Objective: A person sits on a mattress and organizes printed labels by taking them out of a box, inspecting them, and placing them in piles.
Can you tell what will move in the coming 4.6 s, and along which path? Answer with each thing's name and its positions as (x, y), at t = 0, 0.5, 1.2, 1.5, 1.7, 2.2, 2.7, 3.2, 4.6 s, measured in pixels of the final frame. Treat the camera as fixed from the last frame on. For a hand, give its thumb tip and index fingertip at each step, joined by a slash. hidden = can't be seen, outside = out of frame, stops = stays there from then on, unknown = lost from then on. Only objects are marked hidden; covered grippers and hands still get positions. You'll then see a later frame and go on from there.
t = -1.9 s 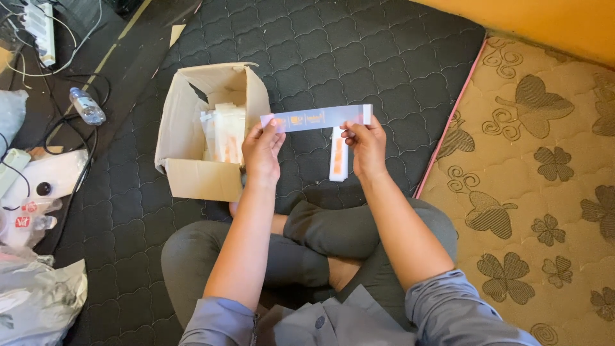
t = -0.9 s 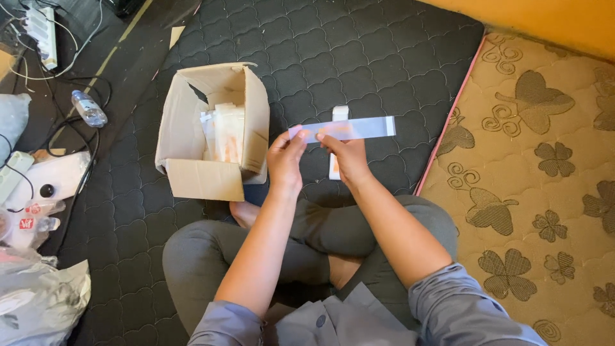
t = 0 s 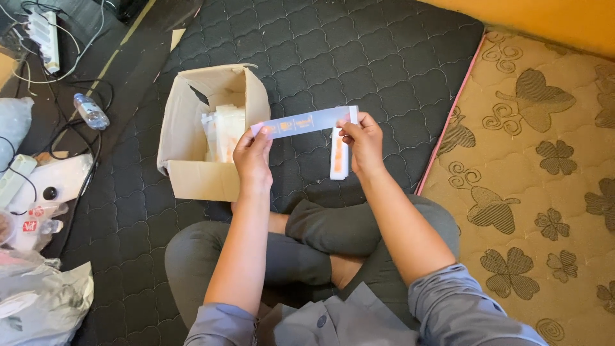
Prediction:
translucent label with orange print: (305, 122) (307, 122) (308, 122) (307, 122) (308, 124) (309, 125) (308, 126) (329, 135) (293, 131)
left hand: (267, 128)/(261, 123) (269, 129)/(264, 124) (267, 126)/(265, 121) (265, 129)/(266, 123) (265, 130)/(267, 125) (264, 134)/(264, 123) (269, 141)/(262, 139) (293, 148)/(288, 149) (321, 136)/(315, 133)
right hand: (340, 122)/(346, 120) (342, 121)/(348, 120) (345, 122)/(350, 117) (349, 121)/(348, 116) (353, 120)/(349, 113) (349, 119)/(350, 110) (334, 126)/(334, 114) (307, 146)/(313, 141) (327, 135)/(331, 129)

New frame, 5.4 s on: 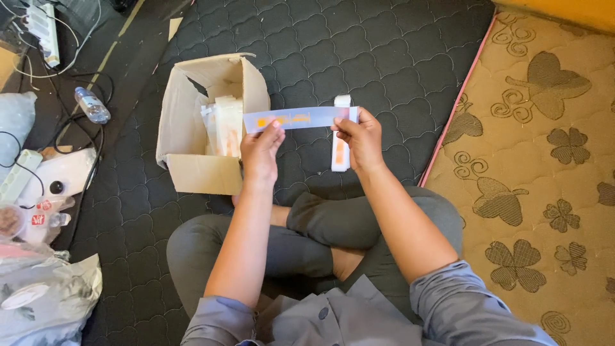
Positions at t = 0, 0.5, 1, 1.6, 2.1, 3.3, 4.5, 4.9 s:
translucent label with orange print: (300, 118) (303, 115) (312, 117) (326, 120) (336, 130) (323, 119) stops
left hand: (280, 123)/(275, 123) (263, 123)/(258, 119) (271, 129)/(264, 123) (298, 153)/(290, 142) (333, 174)/(332, 168) (327, 167)/(323, 160) (323, 127)/(320, 122) (325, 123)/(325, 127)
right hand: (336, 120)/(341, 115) (340, 117)/(345, 112) (346, 113)/(352, 107) (353, 101)/(364, 90) (345, 104)/(348, 93) (333, 126)/(331, 117) (336, 111)/(335, 110) (336, 111)/(335, 110)

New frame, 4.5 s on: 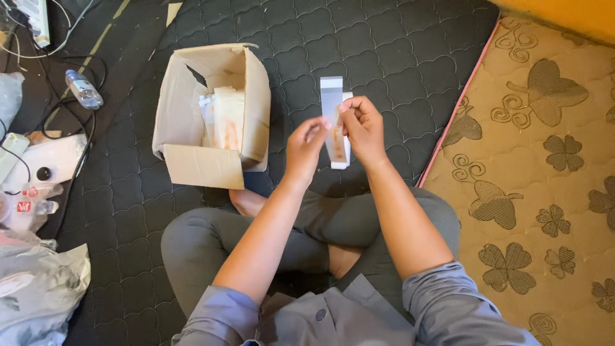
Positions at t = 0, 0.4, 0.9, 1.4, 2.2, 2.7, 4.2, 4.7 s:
translucent label with orange print: (332, 120) (333, 118) (340, 128) (339, 121) (345, 132) (339, 133) (337, 141) (337, 141)
left hand: (330, 124)/(325, 119) (332, 120)/(330, 123) (338, 152)/(339, 151) (332, 166)/(333, 166) (332, 167)/(332, 159) (330, 177)/(325, 166) (237, 141)/(231, 136) (229, 147)/(229, 141)
right hand: (343, 107)/(342, 107) (343, 108)/(342, 107) (349, 104)/(349, 103) (351, 103)/(350, 102) (353, 117)/(355, 118) (343, 116)/(345, 116) (248, 104)/(251, 103) (237, 100)/(242, 104)

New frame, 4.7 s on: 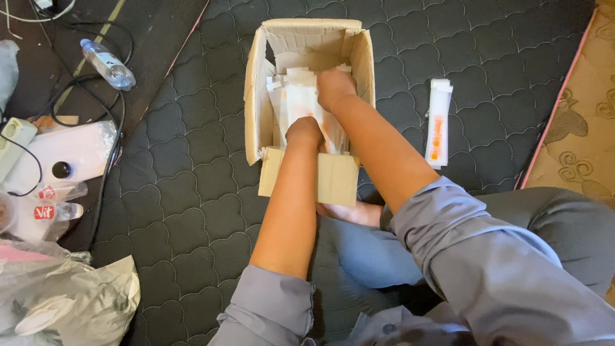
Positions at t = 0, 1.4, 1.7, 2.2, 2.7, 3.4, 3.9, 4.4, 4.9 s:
translucent label with orange print: hidden (403, 78) (467, 127) (470, 128) (479, 132) (478, 128) (478, 129) (478, 122) (466, 100)
left hand: (317, 146)/(311, 138) (371, 108)/(375, 100) (452, 157)/(452, 148) (463, 167)/(458, 161) (479, 155)/(464, 149) (478, 124)/(470, 124) (462, 176)/(456, 172) (459, 176)/(458, 173) (459, 149)/(458, 146)
right hand: (327, 90)/(331, 94) (430, 39)/(438, 7) (486, 115)/(486, 92) (488, 110)/(487, 101) (499, 101)/(493, 101) (499, 100)/(494, 100) (510, 94)/(507, 94) (507, 100)/(503, 93) (457, 146)/(459, 118)

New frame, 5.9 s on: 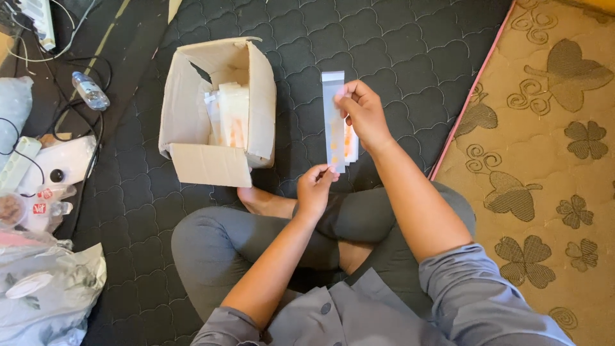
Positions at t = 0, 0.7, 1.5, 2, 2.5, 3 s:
translucent label with orange print: (334, 122) (329, 99) (306, 97) (306, 97) (309, 96) (339, 99)
left hand: (332, 170)/(334, 167) (290, 128)/(289, 126) (318, 104)/(315, 100) (321, 101)/(317, 98) (271, 105)/(268, 101) (298, 111)/(295, 107)
right hand: (338, 100)/(338, 96) (357, 91)/(360, 87) (339, 103)/(343, 99) (337, 104)/(342, 100) (343, 99)/(347, 96) (320, 115)/(323, 110)

